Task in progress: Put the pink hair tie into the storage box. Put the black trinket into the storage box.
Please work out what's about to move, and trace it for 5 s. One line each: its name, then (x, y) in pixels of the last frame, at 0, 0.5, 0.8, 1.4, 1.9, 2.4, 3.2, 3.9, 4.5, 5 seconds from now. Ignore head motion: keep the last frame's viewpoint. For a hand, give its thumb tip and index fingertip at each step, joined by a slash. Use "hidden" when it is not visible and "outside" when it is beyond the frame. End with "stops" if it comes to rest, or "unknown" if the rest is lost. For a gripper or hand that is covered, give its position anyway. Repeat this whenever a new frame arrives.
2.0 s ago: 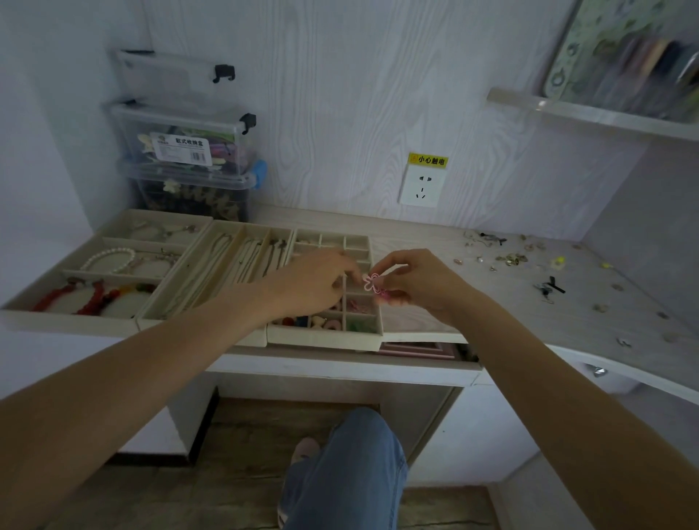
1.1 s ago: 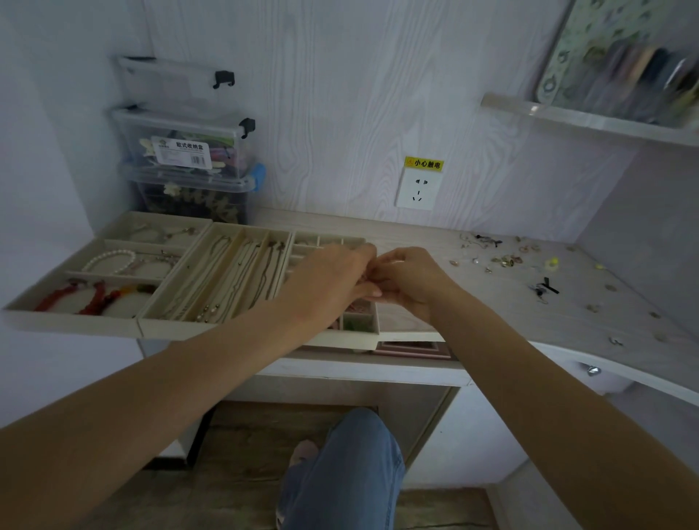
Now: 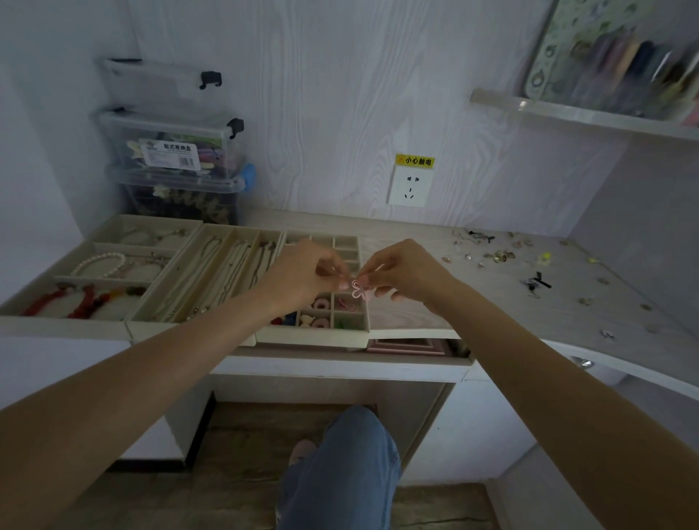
pink hair tie: (358, 288) (354, 302) (354, 287) (354, 282) (352, 301) stops
left hand: (353, 284)/(355, 272) (343, 296)/(346, 293) (342, 284)/(349, 283) (344, 283)/(350, 277) (342, 293)/(345, 292) (343, 295)/(335, 296) (344, 300)/(338, 286) (355, 299)/(357, 294) (351, 281)/(352, 277) (435, 264)/(438, 262)
right hand: (359, 280)/(359, 280) (351, 289)/(351, 286) (357, 275)/(356, 276) (355, 271)/(359, 273) (353, 289)/(354, 287) (355, 290)/(350, 292) (359, 285)/(358, 281) (352, 297)/(361, 291) (362, 290)/(362, 288) (495, 302)/(496, 280)

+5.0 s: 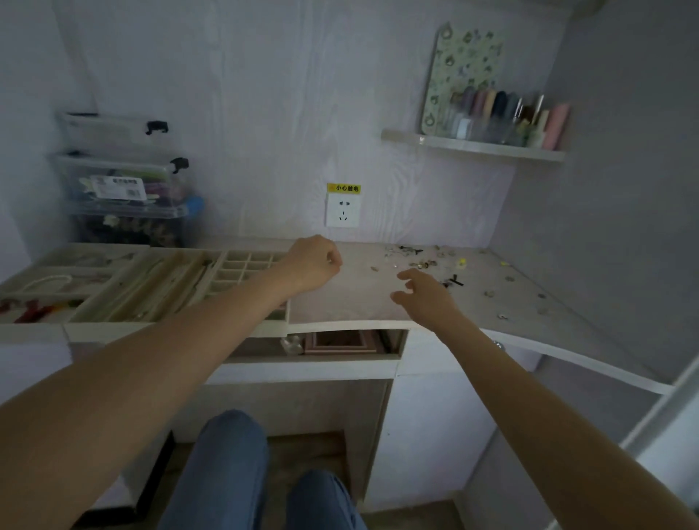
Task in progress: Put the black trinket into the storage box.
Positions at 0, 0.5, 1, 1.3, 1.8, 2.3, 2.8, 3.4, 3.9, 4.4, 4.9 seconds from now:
black bow trinket: (451, 282) (451, 282) (442, 288) (435, 252) (372, 209) (275, 207) (229, 244) (229, 276) (233, 283) stops
left hand: (335, 260)/(342, 260) (444, 276)/(436, 273) (445, 281)/(431, 284) (438, 243)/(430, 244) (357, 206)/(355, 205) (252, 210)/(264, 196) (202, 239)/(208, 237) (199, 276)/(197, 272) (207, 274)/(220, 275) (209, 282)/(221, 284) (214, 284)/(223, 283)
right hand: (391, 290)/(397, 275) (465, 279)/(454, 272) (455, 277)/(451, 283) (443, 253)/(443, 256) (383, 202)/(376, 202) (287, 208)/(282, 204) (250, 241)/(244, 242) (246, 269)/(240, 273) (249, 275)/(242, 279) (247, 271)/(237, 277) (244, 274)/(235, 280)

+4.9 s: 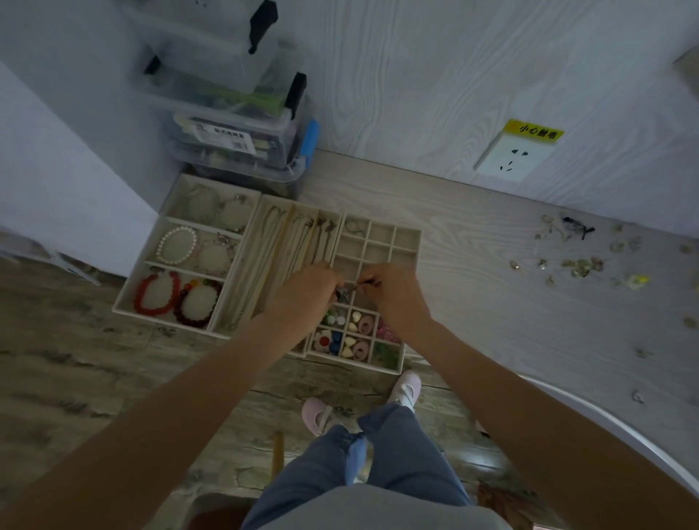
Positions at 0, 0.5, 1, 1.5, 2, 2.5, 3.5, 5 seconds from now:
black bow trinket: (578, 227) (578, 227) (578, 227) (578, 227) (578, 227) (578, 227) hidden (408, 215)
left hand: (334, 291)/(342, 283) (337, 280)/(341, 266) (309, 303)/(334, 294) (297, 313)/(322, 300) (332, 272)/(358, 250) (518, 218)/(532, 204) (592, 219)/(585, 215) (384, 216)/(386, 215)
right hand: (366, 283)/(355, 284) (356, 281)/(346, 277) (358, 284)/(344, 282) (376, 322)/(362, 306) (388, 280)/(371, 268) (564, 254)/(565, 224) (605, 226)/(606, 231) (433, 215)/(440, 223)

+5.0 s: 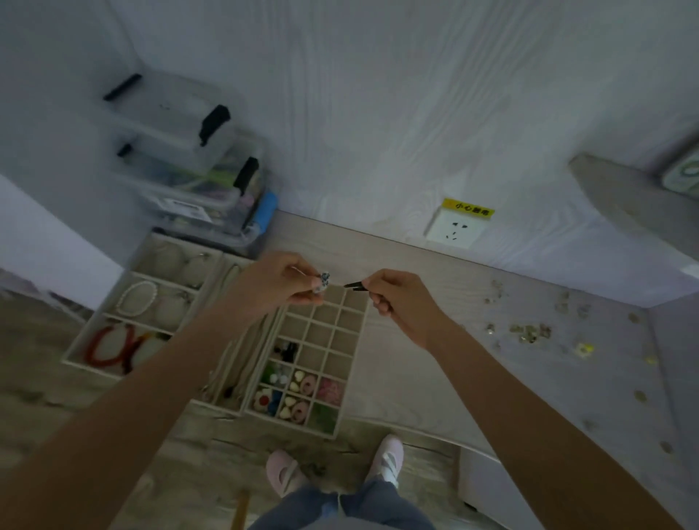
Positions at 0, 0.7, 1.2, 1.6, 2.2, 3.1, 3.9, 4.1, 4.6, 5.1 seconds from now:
black bow trinket: (340, 283) (290, 342) (287, 348) (292, 347) (286, 347) (281, 350) stops
left hand: (316, 283)/(319, 283) (260, 340)/(265, 345) (275, 335)/(278, 336) (275, 338)/(278, 343) (275, 344)/(276, 336) (264, 348)/(278, 338) (262, 349)/(278, 336) (261, 351)/(279, 335) (264, 339)/(283, 325) (292, 330)/(291, 330)
right hand: (364, 283)/(366, 293) (310, 327)/(312, 342) (305, 332)/(309, 342) (310, 333)/(316, 343) (302, 338)/(300, 341) (284, 354)/(287, 344) (289, 348)/(290, 339) (291, 348)/(286, 339) (306, 334)/(289, 325) (302, 341)/(295, 326)

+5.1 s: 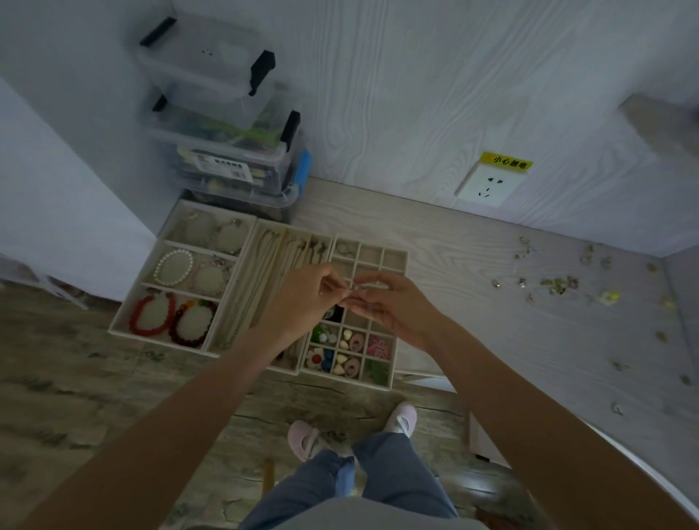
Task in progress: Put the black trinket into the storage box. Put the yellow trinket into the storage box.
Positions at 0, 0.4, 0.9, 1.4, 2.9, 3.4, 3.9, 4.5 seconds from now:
small silver earring: (353, 286) (340, 279) (343, 281) (336, 283) hidden hidden hidden hidden
left hand: (348, 286)/(346, 286) (331, 278)/(329, 276) (338, 271)/(333, 271) (314, 272)/(324, 265) (340, 273)/(357, 258) (513, 260)/(523, 243) (597, 295)/(604, 280) (624, 297)/(618, 296)
right hand: (360, 297)/(351, 282) (362, 278)/(353, 283) (357, 279)/(351, 277) (356, 280)/(350, 282) (394, 281)/(386, 271) (556, 304)/(553, 281) (617, 309)/(614, 286) (623, 295)/(629, 295)

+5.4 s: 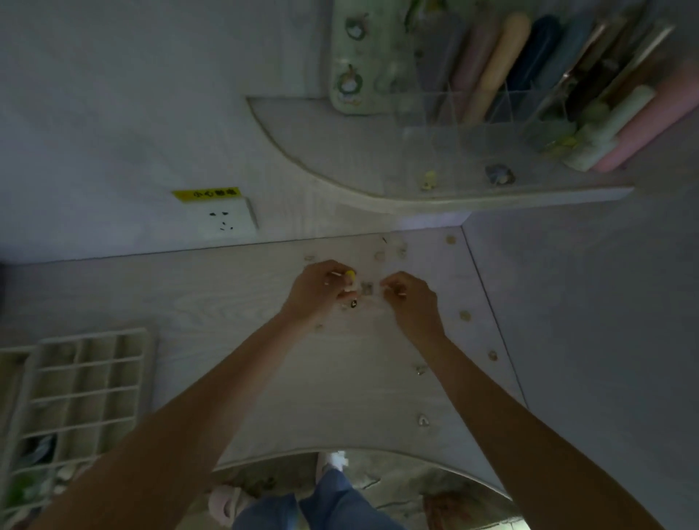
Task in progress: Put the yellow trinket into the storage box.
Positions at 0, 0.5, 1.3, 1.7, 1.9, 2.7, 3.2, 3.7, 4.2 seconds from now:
yellow flower trinket: (351, 278) (102, 348) (51, 380) (45, 386) (43, 386) (36, 385) stops
yellow flower trinket: (387, 288) (184, 344) (66, 390) (86, 391) (87, 390) (90, 383) (69, 378) stops
left hand: (345, 278)/(353, 276) (104, 350)/(96, 348) (55, 377)/(51, 376) (37, 376)/(29, 373) (28, 383)/(22, 375) (40, 382)/(35, 365) (10, 405)/(24, 388) (11, 390)/(32, 372) (13, 390)/(34, 373)
right hand: (384, 289)/(377, 288) (176, 341)/(159, 348) (53, 394)/(24, 400) (60, 391)/(54, 385) (62, 389)/(55, 386) (59, 404)/(59, 394) (52, 388)/(60, 378) (68, 377)/(55, 373) (59, 383)/(57, 378)

